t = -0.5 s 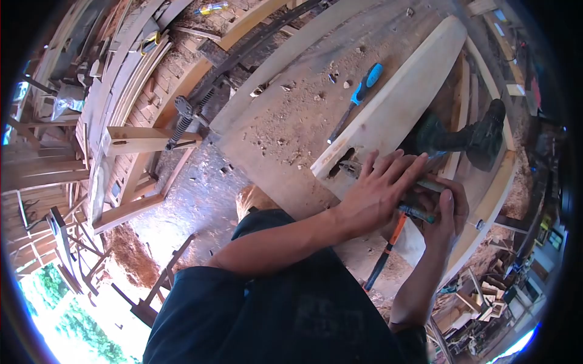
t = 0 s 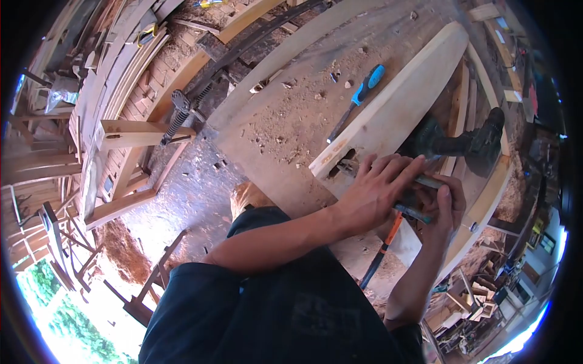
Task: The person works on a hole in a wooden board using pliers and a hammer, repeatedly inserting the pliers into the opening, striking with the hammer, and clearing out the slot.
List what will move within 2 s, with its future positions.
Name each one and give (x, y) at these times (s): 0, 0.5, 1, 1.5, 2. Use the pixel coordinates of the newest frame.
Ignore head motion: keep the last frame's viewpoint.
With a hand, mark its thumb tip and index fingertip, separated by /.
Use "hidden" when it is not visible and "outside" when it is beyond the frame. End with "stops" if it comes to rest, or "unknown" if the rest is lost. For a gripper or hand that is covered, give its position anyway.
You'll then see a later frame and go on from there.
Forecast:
green-handled pliers: (412, 196) (404, 197) (395, 210) (359, 228) (391, 189)
tapered pale wooden board with a slot: (401, 107) (401, 107) (401, 107) (398, 101) (397, 95)
left hand: (390, 194)/(420, 157) (398, 196)/(400, 173) (395, 220)/(404, 185) (362, 234)/(374, 214) (395, 203)/(395, 176)
right hand: (447, 188)/(437, 176) (390, 212)/(430, 179) (399, 205)/(418, 186) (353, 122)/(362, 102) (373, 121)/(375, 109)

